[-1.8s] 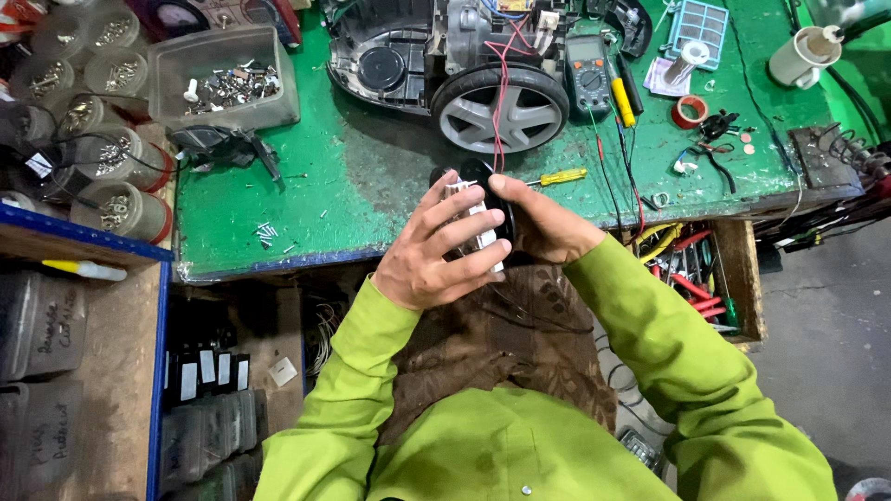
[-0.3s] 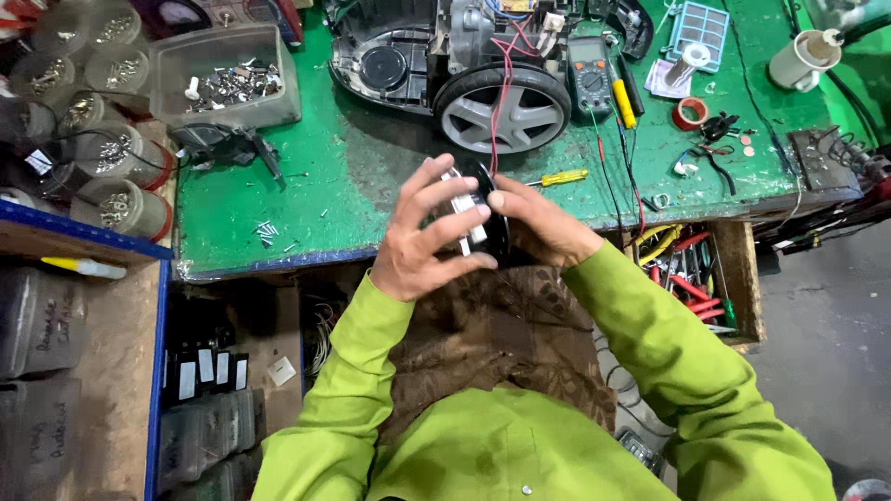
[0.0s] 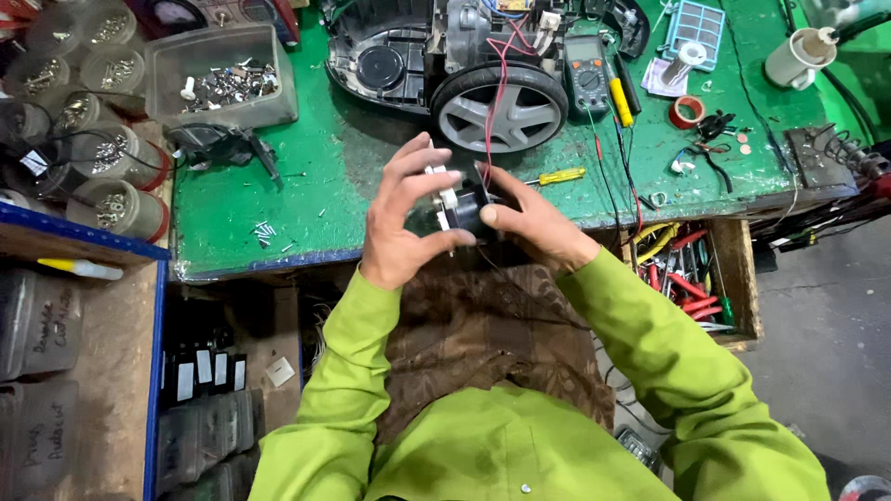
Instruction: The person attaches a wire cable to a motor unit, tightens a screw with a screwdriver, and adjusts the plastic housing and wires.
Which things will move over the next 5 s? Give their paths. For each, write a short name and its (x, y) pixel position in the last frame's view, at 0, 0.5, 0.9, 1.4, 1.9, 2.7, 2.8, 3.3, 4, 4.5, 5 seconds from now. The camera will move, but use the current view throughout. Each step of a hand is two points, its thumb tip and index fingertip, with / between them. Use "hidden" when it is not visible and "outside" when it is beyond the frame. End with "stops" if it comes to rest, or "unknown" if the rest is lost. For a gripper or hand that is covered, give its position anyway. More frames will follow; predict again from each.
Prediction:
black cord reel with white plastic bracket: (464, 209) (459, 208) (458, 209) (457, 211) (454, 211) stops
left hand: (478, 241)/(457, 173) (444, 190)/(428, 143) (457, 218)/(437, 164) (443, 243)/(403, 147) (440, 226)/(398, 147) (414, 210)/(391, 146) (408, 205)/(392, 146) (406, 202)/(391, 149) (450, 232)/(391, 149) (458, 240)/(388, 150) (457, 242)/(388, 153)
right hand: (478, 214)/(467, 164) (476, 249)/(490, 132) (477, 241)/(500, 123) (477, 243)/(495, 124) (500, 231)/(495, 135) (471, 250)/(465, 242) (470, 249)/(467, 255) (483, 272)/(491, 195) (507, 245)/(480, 225) (501, 244)/(476, 226) (500, 249)/(480, 227)

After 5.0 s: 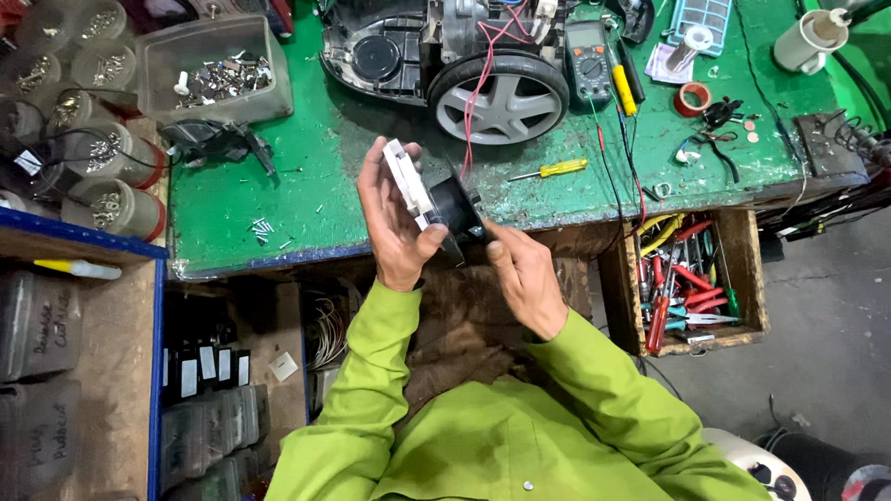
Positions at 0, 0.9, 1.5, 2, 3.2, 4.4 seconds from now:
black cord reel with white plastic bracket: (443, 203) (452, 201) (464, 202) (467, 203) (462, 206) (457, 193)
left hand: (452, 235)/(380, 143) (433, 203)/(426, 125) (470, 226)/(434, 126) (479, 238)/(440, 130) (407, 164)/(439, 124) (408, 176)/(437, 140)
right hand: (497, 240)/(477, 218) (470, 233)/(470, 165) (470, 203)/(467, 174) (482, 197)/(464, 184) (462, 272)/(488, 138) (475, 266)/(510, 148)

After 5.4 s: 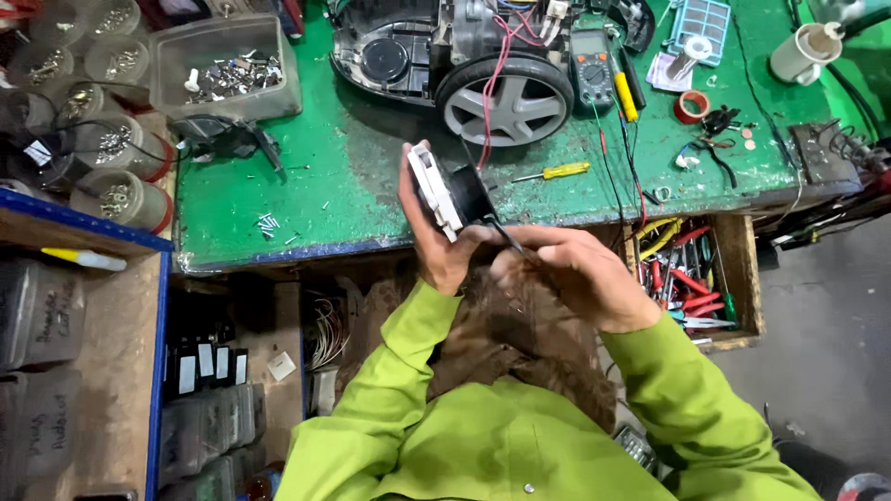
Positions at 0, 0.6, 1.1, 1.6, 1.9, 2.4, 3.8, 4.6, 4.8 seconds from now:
black cord reel with white plastic bracket: (457, 192) (486, 198) (461, 196) (480, 194) (486, 173) (498, 209) (483, 161) (491, 167) (478, 142)
black power cord: (515, 245) (511, 262) (488, 251) (491, 273) (473, 280) (415, 185) (462, 214) (488, 262) (491, 268)
left hand: (493, 242)/(399, 151) (494, 207)/(431, 173) (481, 210)/(394, 164) (486, 240)/(412, 162) (480, 252)/(510, 237) (445, 190)/(447, 179) (467, 204)/(451, 190) (449, 146)/(452, 144) (484, 226)/(481, 212)
right hand: (541, 254)/(498, 235) (480, 213)/(484, 186) (474, 235)/(482, 165) (481, 243)/(505, 119) (480, 223)/(517, 109) (507, 258)/(522, 129) (481, 212)/(513, 104) (541, 191)/(503, 103) (504, 152)/(510, 90)

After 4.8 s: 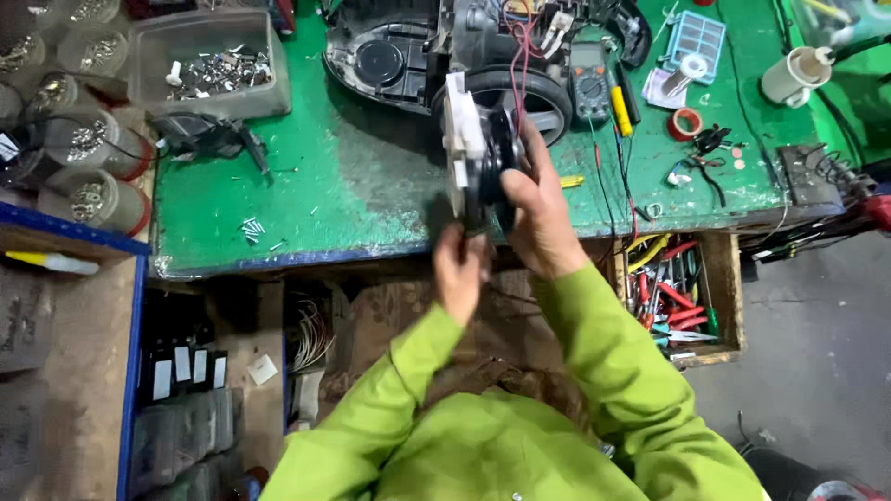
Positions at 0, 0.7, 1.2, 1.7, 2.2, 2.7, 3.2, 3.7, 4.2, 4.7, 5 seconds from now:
black cord reel with white plastic bracket: (482, 157) (462, 208) (490, 170) (469, 183) (506, 197) (468, 190) (496, 193) (475, 207) (500, 174) (481, 137) (476, 186)
black power cord: (490, 285) (399, 204) (427, 223) (454, 242) (401, 219) (489, 273) (532, 284) (453, 161) (450, 232) (486, 272) (447, 182)
left hand: (481, 237)/(479, 223) (459, 162)/(442, 144) (464, 174)/(467, 150) (442, 246)/(433, 250) (448, 144)/(457, 132) (485, 301)/(480, 300) (477, 238)/(475, 209) (447, 154)/(445, 138) (454, 164)/(458, 152) (487, 340)/(492, 331) (449, 190)/(417, 193)
right hand: (510, 171)/(516, 104) (481, 246)/(503, 133) (522, 216)/(520, 108) (476, 229)/(533, 122) (556, 263)/(530, 111) (485, 222)/(510, 122) (495, 232)/(500, 145) (508, 226)/(488, 157) (552, 197)/(499, 116) (493, 177)/(535, 67) (484, 228)/(510, 109)

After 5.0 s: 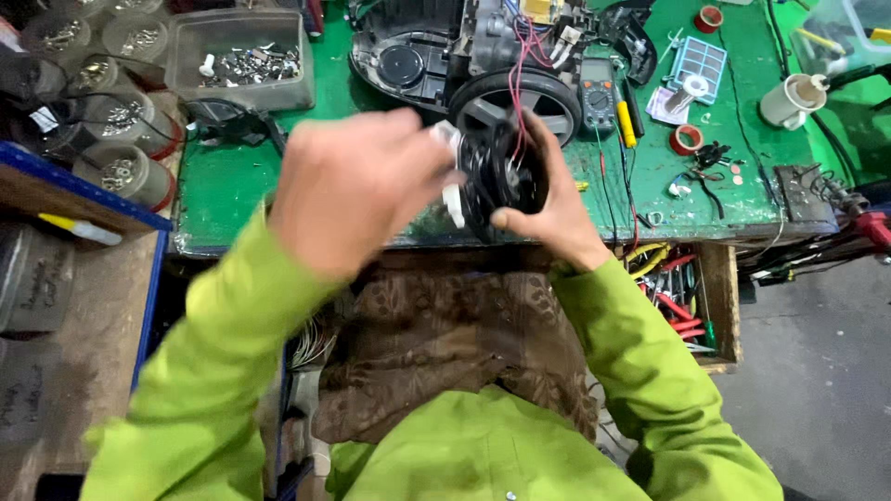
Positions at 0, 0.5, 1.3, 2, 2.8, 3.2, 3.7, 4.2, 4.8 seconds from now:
black cord reel with white plastic bracket: (490, 178) (512, 180) (477, 189) (552, 165) (506, 141) (480, 151) (458, 180) (457, 191) (458, 168)
black power cord: (466, 167) (270, 221) (464, 165) (422, 149) (411, 228) (472, 213) (449, 205) (464, 148) (473, 203)
left hand: (468, 175)/(438, 175) (477, 153)/(488, 159) (444, 162)/(436, 157) (372, 163)/(397, 155) (322, 349)/(319, 322) (462, 235)/(455, 222) (425, 211)/(408, 212) (458, 126)/(447, 127) (433, 156)/(426, 147)
right hand: (497, 216)/(525, 110) (561, 213)/(535, 108) (479, 219)/(502, 125) (637, 158)/(560, 124) (579, 125)/(513, 104) (517, 147)/(490, 109) (468, 197)/(492, 146) (493, 205)/(477, 146) (503, 150)/(463, 134)

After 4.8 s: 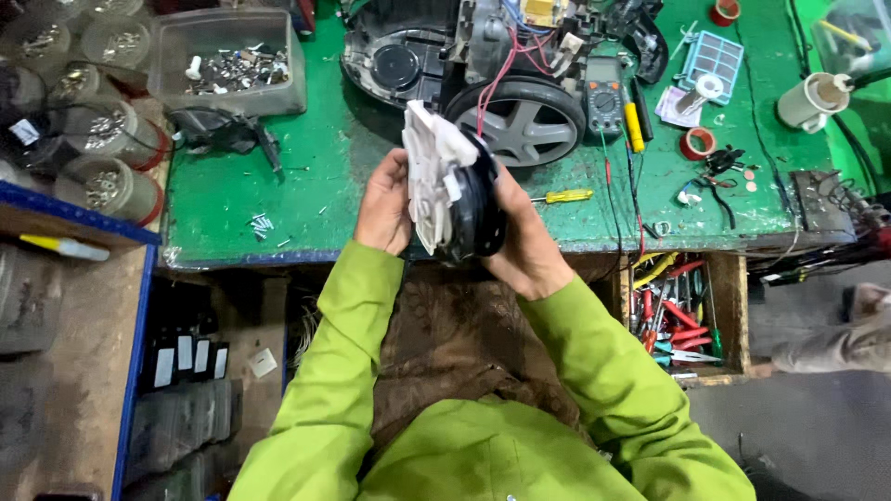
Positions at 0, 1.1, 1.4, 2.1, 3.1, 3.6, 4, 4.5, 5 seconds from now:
black cord reel with white plastic bracket: (452, 188) (432, 198) (471, 189) (515, 120) (453, 222) (484, 222) (480, 203) (465, 181) (457, 184)
black power cord: (471, 216) (415, 165) (484, 173) (432, 194) (436, 176) (510, 225) (464, 265) (467, 262) (458, 258)
left hand: (428, 167)/(421, 156) (407, 148)/(381, 148) (426, 140)/(436, 147) (433, 207)/(411, 222) (425, 159)/(422, 149) (449, 242)/(448, 198) (458, 229)/(436, 191) (447, 219)/(431, 190) (441, 220)/(426, 192)
right hand: (500, 171)/(458, 149) (449, 235)/(476, 155) (509, 230)/(510, 127) (578, 152)/(539, 84) (492, 256)/(480, 159) (514, 189)/(479, 174) (558, 205)/(503, 142) (497, 231)/(528, 161) (488, 240)/(524, 165)

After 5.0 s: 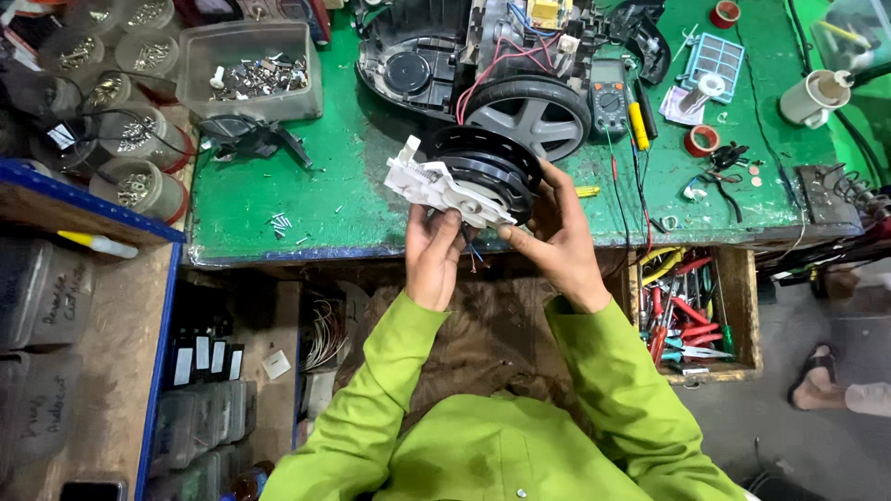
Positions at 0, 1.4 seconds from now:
black cord reel with white plastic bracket: (471, 178) (433, 189)
black power cord: (472, 250) (501, 218)
left hand: (456, 213)/(440, 188) (389, 197)/(407, 182)
right hand: (502, 230)/(535, 157) (494, 233)/(494, 198)

